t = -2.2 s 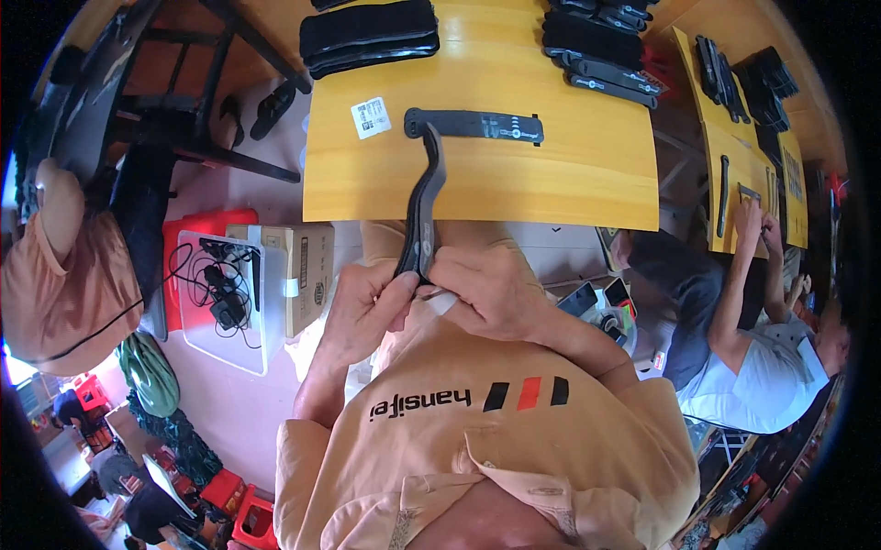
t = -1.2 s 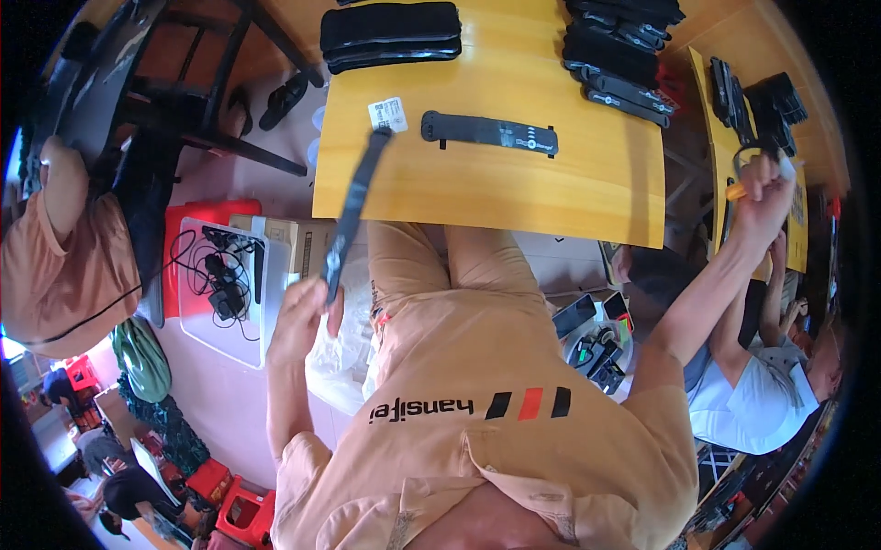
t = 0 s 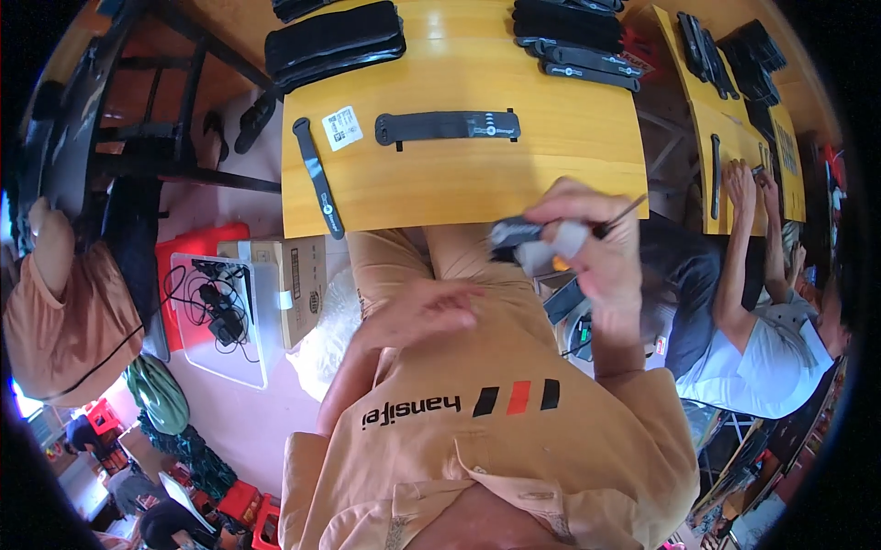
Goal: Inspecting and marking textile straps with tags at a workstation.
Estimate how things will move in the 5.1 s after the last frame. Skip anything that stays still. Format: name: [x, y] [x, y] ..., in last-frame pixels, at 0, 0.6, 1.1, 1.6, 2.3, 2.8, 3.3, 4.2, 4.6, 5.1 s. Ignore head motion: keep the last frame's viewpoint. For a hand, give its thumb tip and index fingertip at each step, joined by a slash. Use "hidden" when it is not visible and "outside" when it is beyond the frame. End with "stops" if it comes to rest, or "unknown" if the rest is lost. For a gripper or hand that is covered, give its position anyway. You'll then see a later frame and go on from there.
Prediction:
dark gray strap with white logo: [515, 234] [443, 214] [439, 155] [443, 138] stops
orange-handled awl: [597, 232] [571, 211] [554, 156] [546, 141] [544, 143] [546, 139] [542, 140] stops
left hand: [463, 308]/[472, 289] [392, 215]/[401, 206] [378, 156]/[374, 155] [382, 139]/[377, 142] stops
right hand: [553, 231]/[539, 209] [531, 208]/[525, 197] [521, 155]/[520, 148] [516, 141]/[518, 136] [520, 142]/[520, 137] stops

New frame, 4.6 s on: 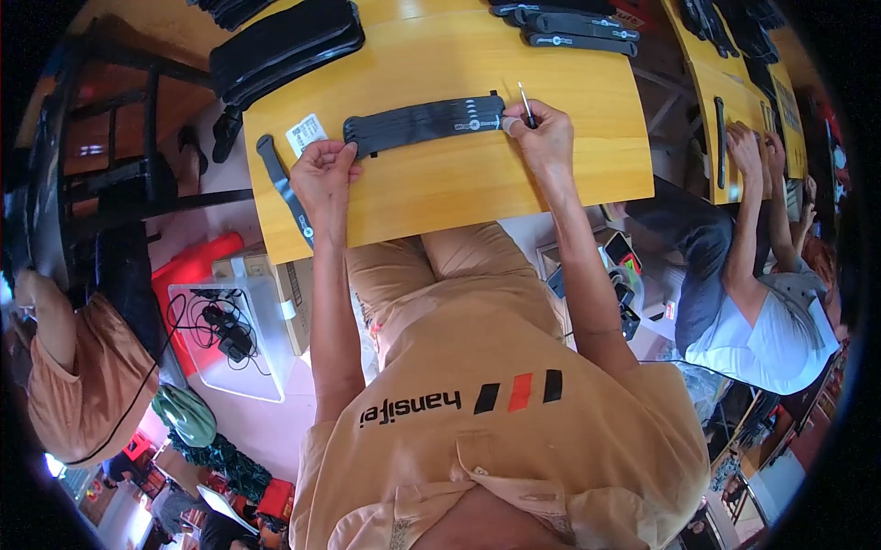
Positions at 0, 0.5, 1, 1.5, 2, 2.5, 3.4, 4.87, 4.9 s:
stack of dark gray hook-and-loop straps: [285, 188] [285, 188] [285, 188] [285, 188] [285, 188] [285, 188] [287, 218] [285, 245] [286, 250]
orange-handled awl: [530, 120] [527, 120] [525, 122] [524, 120] [533, 99] [491, 88] hidden [441, 229] [442, 228]
left hand: [352, 143]/[347, 146] [350, 144]/[345, 147] [351, 146]/[345, 152] [348, 143]/[340, 146] [391, 146]/[361, 114] [440, 147]/[420, 99] [310, 216]/[299, 217] [390, 210]/[363, 189] [392, 211]/[364, 189]
right hand: [509, 120]/[508, 116] [509, 120]/[508, 116] [509, 122]/[508, 120] [510, 119]/[510, 119] [521, 96]/[520, 93] [463, 77]/[464, 71] [427, 227]/[419, 211] [446, 225]/[419, 189] [445, 224]/[419, 187]

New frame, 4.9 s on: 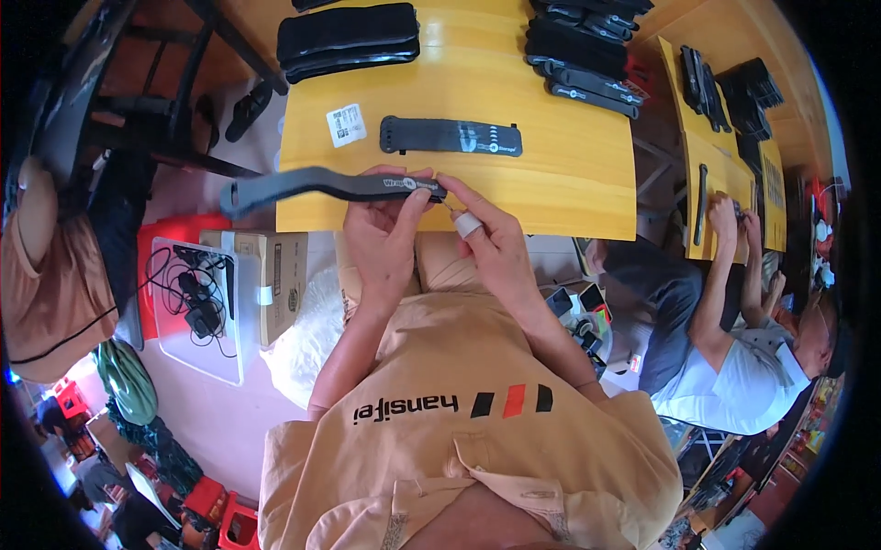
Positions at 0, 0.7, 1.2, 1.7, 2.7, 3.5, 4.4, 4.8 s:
stack of dark gray hook-and-loop straps: [337, 184] [395, 269] [402, 262] [425, 260] [350, 155] [404, 134] [402, 131] [469, 176]
orange-handled awl: [458, 220] [454, 218] [452, 264] [460, 201] [463, 200] [465, 219] [459, 212] [484, 263]
left hand: [423, 191]/[402, 168] [438, 210]/[425, 189] [436, 202]/[425, 180] [440, 199]/[436, 176] [430, 176]/[420, 154] [423, 175]/[429, 184] [438, 196]/[430, 213] [464, 258]/[448, 272]
right hand: [462, 217]/[447, 180] [454, 212]/[446, 177] [453, 209]/[442, 176] [460, 201]/[452, 168] [458, 201]/[446, 174] [473, 220]/[451, 192] [462, 216]/[442, 193] [484, 277]/[484, 262]

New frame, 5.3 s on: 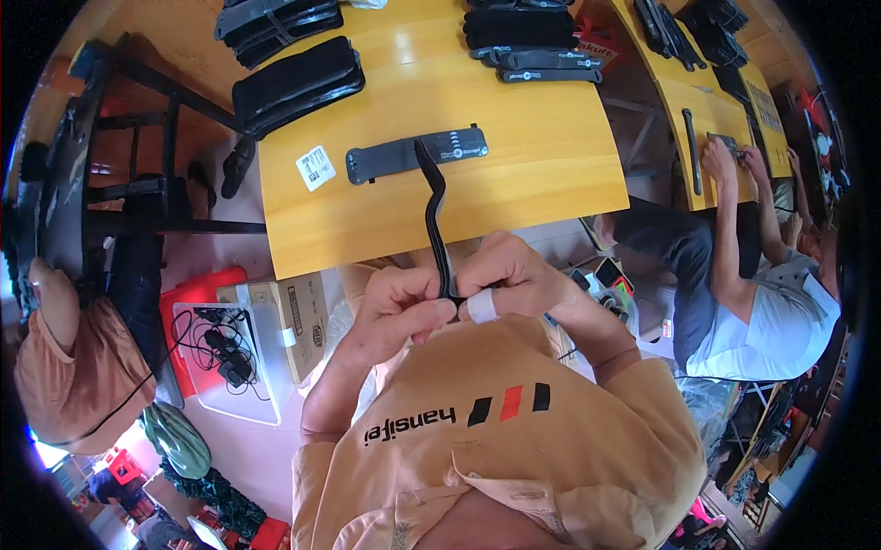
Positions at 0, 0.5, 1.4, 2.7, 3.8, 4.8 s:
stack of dark gray hook-and-loop straps: [435, 213] [439, 236] [405, 286] [297, 200] stops
dark gray strap with white logo: hidden hidden [612, 157] [383, 229] [414, 190] [415, 169]
orange-handled awl: hidden hidden [637, 178] hidden [520, 175] [505, 156]
left hand: [448, 304]/[437, 316] [450, 289]/[449, 296] [311, 324]/[315, 346] [399, 232]/[432, 239] [352, 195]/[356, 194] [354, 180]/[349, 178]
right hand: [476, 306]/[487, 302] [470, 288]/[485, 295] [679, 130]/[680, 153] [488, 255]/[460, 241] [493, 177]/[489, 177] [485, 158]/[486, 155]

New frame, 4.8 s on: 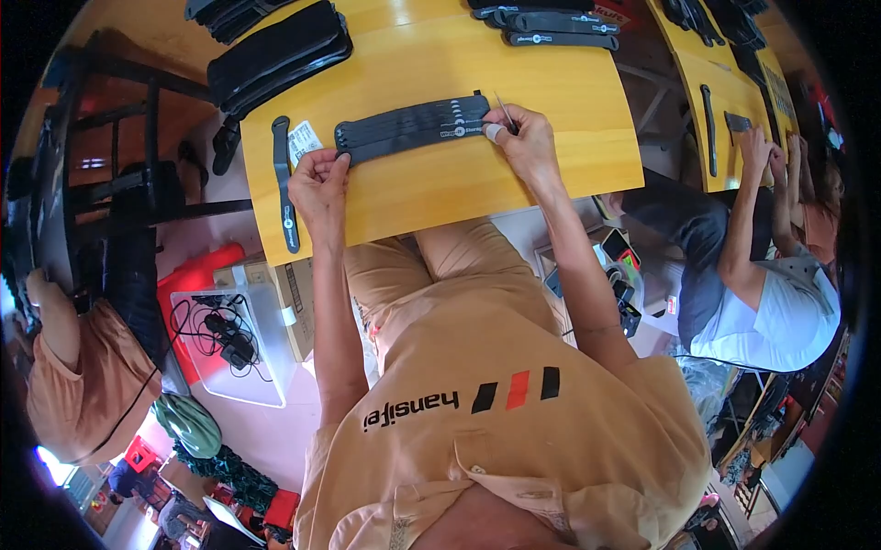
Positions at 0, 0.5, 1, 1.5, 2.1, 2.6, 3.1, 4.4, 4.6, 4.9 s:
orange-handled awl: [511, 125] [514, 121] [514, 121] [512, 121] [512, 120] [511, 119] [511, 116] [509, 113] [523, 115] [474, 170]
left hand: [344, 156]/[338, 154] [347, 152]/[339, 154] [349, 153]/[340, 155] [347, 151]/[338, 156] [346, 152]/[338, 156] [347, 151]/[339, 156] [347, 151]/[338, 156] [344, 153]/[333, 150] [349, 157]/[335, 143] [427, 182]/[401, 129]
right hand: [489, 127]/[489, 124] [492, 123]/[493, 119] [493, 124]/[494, 118] [492, 123]/[491, 120] [494, 122]/[493, 120] [494, 121]/[493, 119] [493, 120]/[493, 118] [494, 118]/[495, 119] [506, 116]/[503, 107] [445, 166]/[440, 127]

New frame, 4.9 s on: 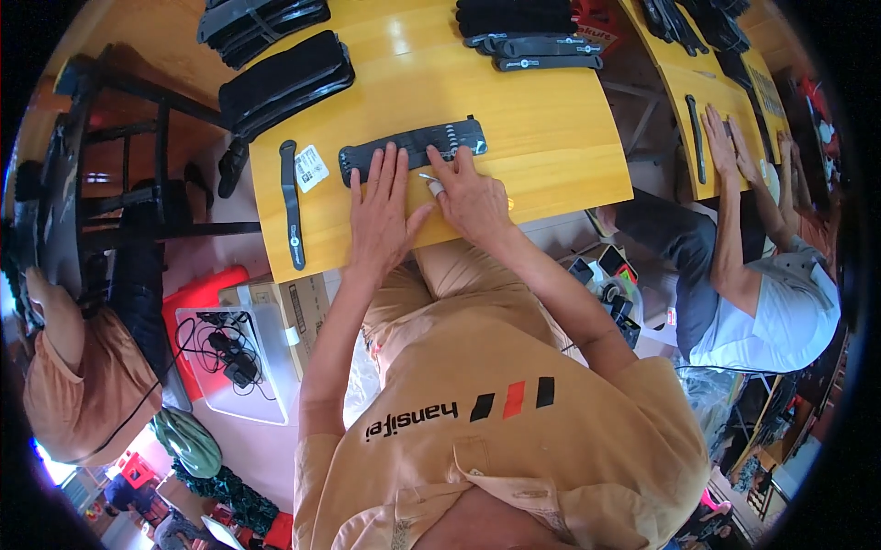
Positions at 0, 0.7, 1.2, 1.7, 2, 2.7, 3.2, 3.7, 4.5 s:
stack of dark gray hook-and-loop straps: [292, 203] [292, 203] [289, 203] [313, 225] [327, 204] [294, 223] [291, 229] [308, 277] [352, 303]
orange-handled awl: [468, 191] [506, 178] [514, 173] [476, 211] [444, 244] [416, 230] [415, 232] [413, 228] [408, 215]
left hand: [424, 204]/[400, 154] [417, 206]/[391, 156] [298, 224]/[275, 219] [340, 220]/[332, 215] [367, 216]/[368, 200] [359, 213]/[350, 200] [362, 216]/[348, 199] [380, 222]/[354, 206] [382, 220]/[355, 209]
right hand: [441, 188]/[436, 151] [512, 181]/[507, 152] [522, 179]/[516, 155] [398, 256]/[397, 237] [416, 233]/[405, 220] [426, 236]/[398, 196] [420, 235]/[393, 197] [417, 227]/[392, 192] [408, 216]/[390, 182]

